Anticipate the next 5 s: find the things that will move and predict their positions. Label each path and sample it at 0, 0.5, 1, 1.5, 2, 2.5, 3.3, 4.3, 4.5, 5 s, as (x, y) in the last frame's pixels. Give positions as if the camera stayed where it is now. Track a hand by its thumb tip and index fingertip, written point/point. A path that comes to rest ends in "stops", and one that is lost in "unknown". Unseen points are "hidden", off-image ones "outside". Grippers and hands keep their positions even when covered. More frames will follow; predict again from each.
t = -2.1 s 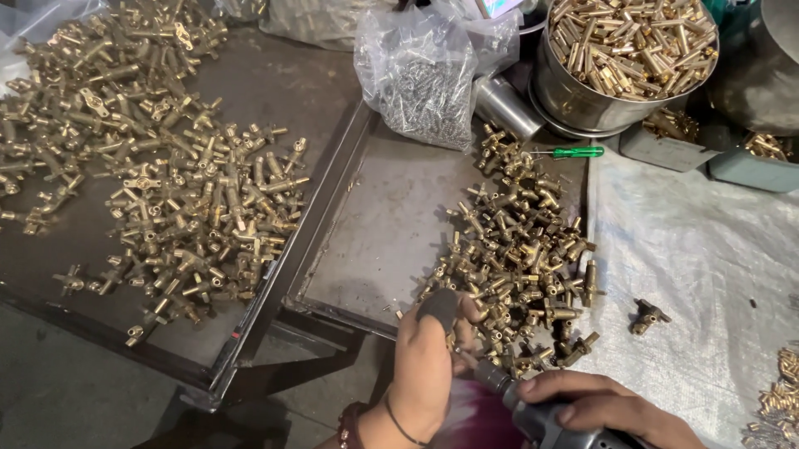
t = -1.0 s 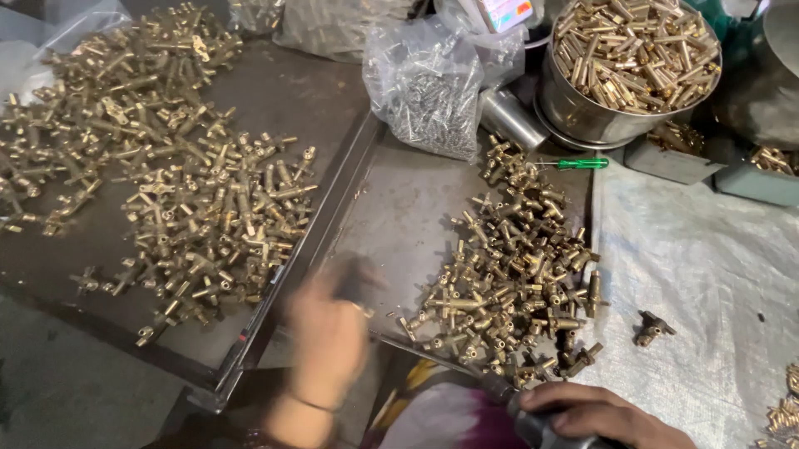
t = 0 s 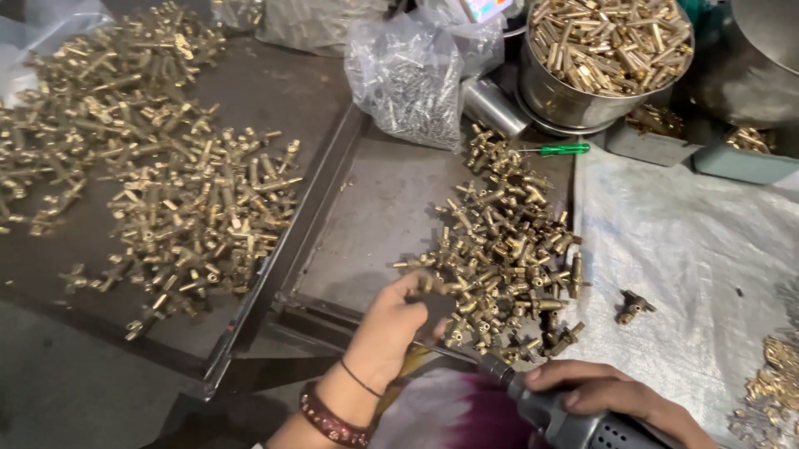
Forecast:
grey and black power screwdriver: (584, 425) (596, 416) (582, 412) (591, 414) (622, 374) (626, 378) (590, 410) (604, 406) (601, 403) (599, 402)
brass valve body: (428, 289) (455, 336) (446, 343) (442, 337) (441, 354) (454, 357) hidden hidden hidden hidden
brass valve body: (419, 262) (419, 262) (419, 262) (419, 262) (419, 262) (419, 262) (401, 273) (457, 341) stops
left hand: (439, 309)/(448, 294) (455, 311)/(470, 297) (442, 304)/(464, 326) (433, 288)/(457, 316) (439, 316)/(464, 329) (442, 335)/(471, 325) (387, 292)/(392, 274) (458, 307)/(478, 329) (463, 309)/(479, 331) (463, 313)/(474, 335)
right hand: (618, 436)/(568, 404) (632, 425)/(581, 387) (616, 414)/(563, 383) (630, 418)/(572, 387) (597, 414)/(581, 338) (609, 415)/(583, 337) (589, 424)/(553, 380) (558, 428)/(569, 365) stops

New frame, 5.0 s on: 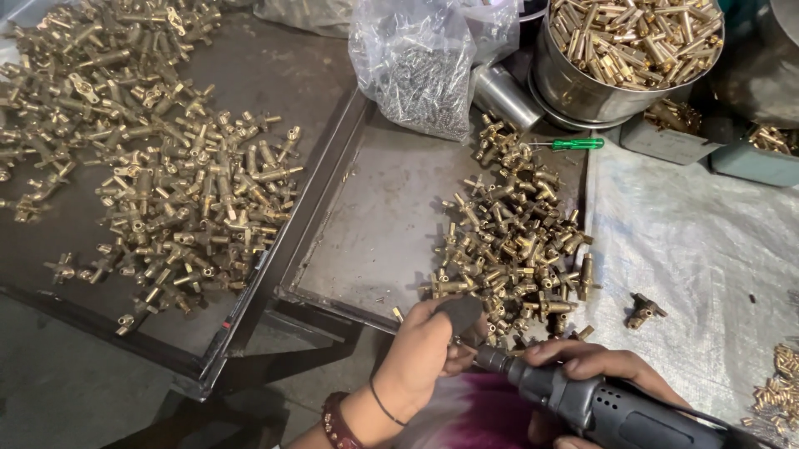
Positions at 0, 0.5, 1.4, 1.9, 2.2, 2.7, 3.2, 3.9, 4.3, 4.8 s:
left hand: (464, 310)/(475, 333) (466, 310)/(477, 332) (466, 311)/(478, 332) (466, 312)/(480, 327) (466, 314)/(479, 329) (466, 314)/(480, 328) (467, 313)/(481, 327) (461, 299)/(479, 324) (461, 300)/(480, 328) (444, 285)/(471, 318)
right hand: (553, 431)/(567, 369) (554, 431)/(565, 369) (554, 429)/(564, 365) (555, 429)/(564, 365) (556, 431)/(565, 366) (555, 428)/(562, 365) (555, 429)/(562, 365) (559, 432)/(570, 369) (571, 433)/(572, 372) (643, 411)/(580, 377)

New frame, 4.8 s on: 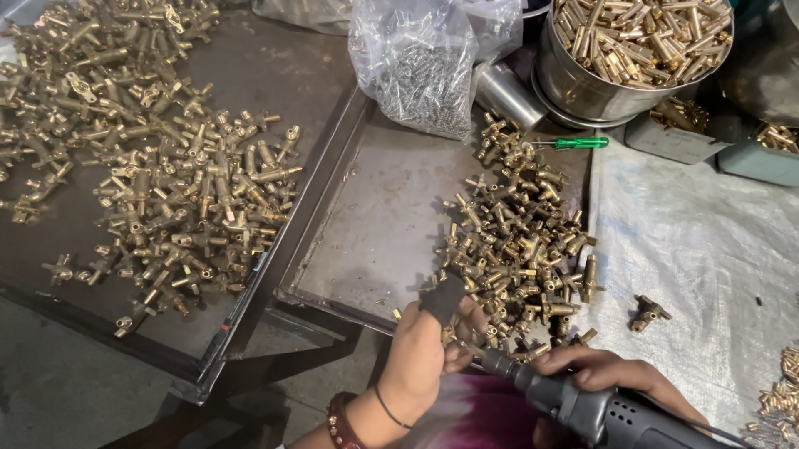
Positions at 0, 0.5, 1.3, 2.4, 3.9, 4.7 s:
grey and black power screwdriver: (609, 418) (541, 433) (535, 435) (623, 435) (671, 402) (652, 437)
brass valve body: (451, 334) (454, 352) (458, 361) (457, 350) hidden (496, 335)
left hand: (446, 286)/(473, 320) (466, 314)/(479, 337) (471, 332)/(488, 353) (461, 312)/(486, 326) (658, 428)/(672, 358) (488, 304)/(515, 330)
right hand: (647, 414)/(583, 379) outside/(553, 438) outside (685, 422)/(600, 398) unknown

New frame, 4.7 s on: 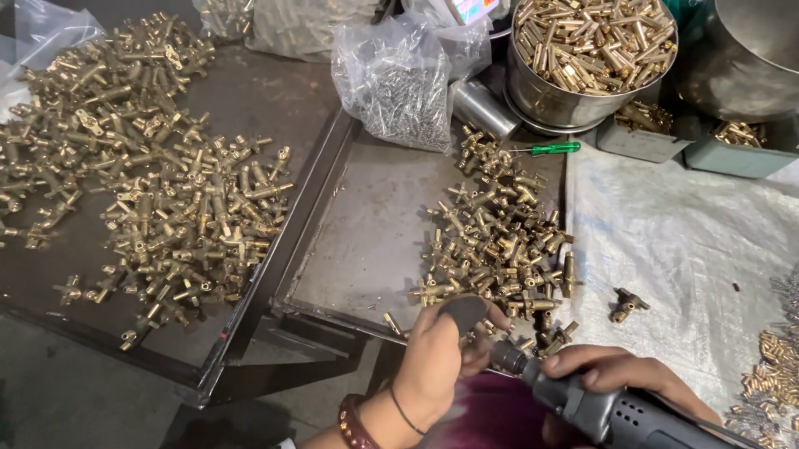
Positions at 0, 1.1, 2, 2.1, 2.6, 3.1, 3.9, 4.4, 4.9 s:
grey and black power screwdriver: (622, 417) (638, 355) (628, 364) (632, 365) (608, 409) (611, 415) (601, 430) (599, 432) (632, 425)
brass valve body: (477, 333) (468, 335) (451, 342) (447, 332) (546, 405) (573, 416) (465, 336) (459, 333) (456, 330)
left hand: (468, 304)/(494, 326) (452, 317)/(479, 300) (448, 301)/(476, 299) (441, 289)/(471, 295) (576, 414)/(604, 351) (583, 410)/(596, 373) (463, 294)/(489, 325) (450, 280)/(491, 319) (454, 288)/(481, 310)
right hand: (608, 421)/(592, 375) (613, 366)/(588, 314) (605, 375)/(574, 324) (609, 387)/(582, 328) outside/(525, 422) unknown

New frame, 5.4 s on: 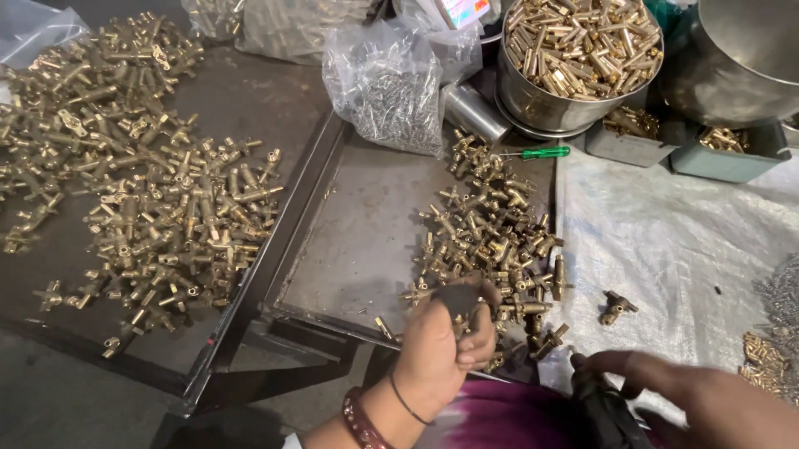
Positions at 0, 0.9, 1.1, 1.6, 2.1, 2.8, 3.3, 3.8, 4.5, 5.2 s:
grey and black power screwdriver: (612, 418) hidden hidden hidden (606, 409) (689, 392) (656, 404) (658, 362) (654, 360) (651, 398)
brass valve body: (463, 327) (487, 320) (483, 323) (493, 338) (489, 338) (478, 342) (480, 343) (492, 347) (500, 345) (491, 345)
left hand: (465, 289)/(494, 301) (476, 278)/(504, 277) (475, 279)/(501, 273) (490, 301)/(514, 288) (499, 308)/(521, 330) (482, 308)/(502, 319) (480, 300)/(505, 328) (480, 322)/(510, 326) (484, 328)/(512, 319) (479, 302)/(507, 317)
right hand: (630, 424)/(590, 362) (506, 331)/(509, 310) (504, 334)/(505, 312) (515, 352)/(513, 331) (606, 403)/(584, 354) (661, 409)/(660, 347) (627, 417)/(640, 354) (642, 374)/(620, 320) (641, 360)/(609, 319) (614, 426)/(617, 351)

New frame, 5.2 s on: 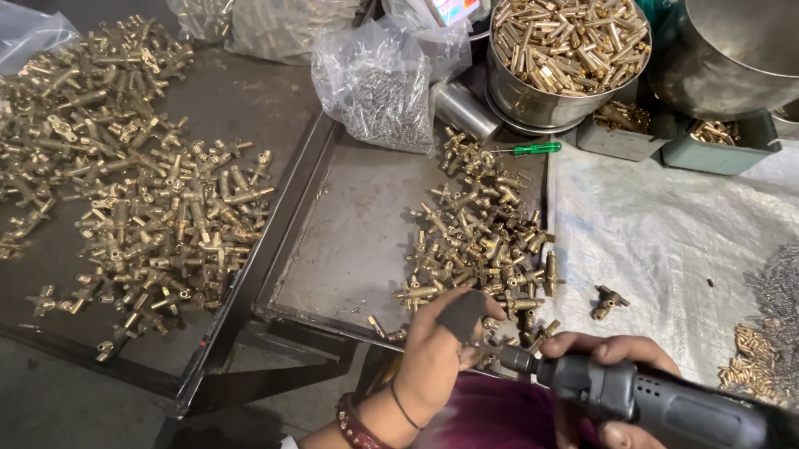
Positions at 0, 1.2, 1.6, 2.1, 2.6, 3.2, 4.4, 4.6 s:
grey and black power screwdriver: (639, 397) (627, 424) (638, 417) (635, 418) (642, 395) (641, 395) (607, 416) (593, 422)
left hand: (468, 302)/(496, 317) (464, 329)/(500, 321) (469, 312)/(499, 319) (467, 311)/(498, 315) (457, 329)/(490, 315) (458, 334)/(490, 318) (471, 317)/(490, 300) (512, 326)/(525, 279)
right hand: (602, 425)/(605, 350) (628, 429)/(598, 392) (586, 436)/(606, 372) (601, 437)/(602, 372) (602, 420)/(604, 348) (604, 421)/(606, 346) (565, 431)/(551, 373) (606, 421)/(540, 394)

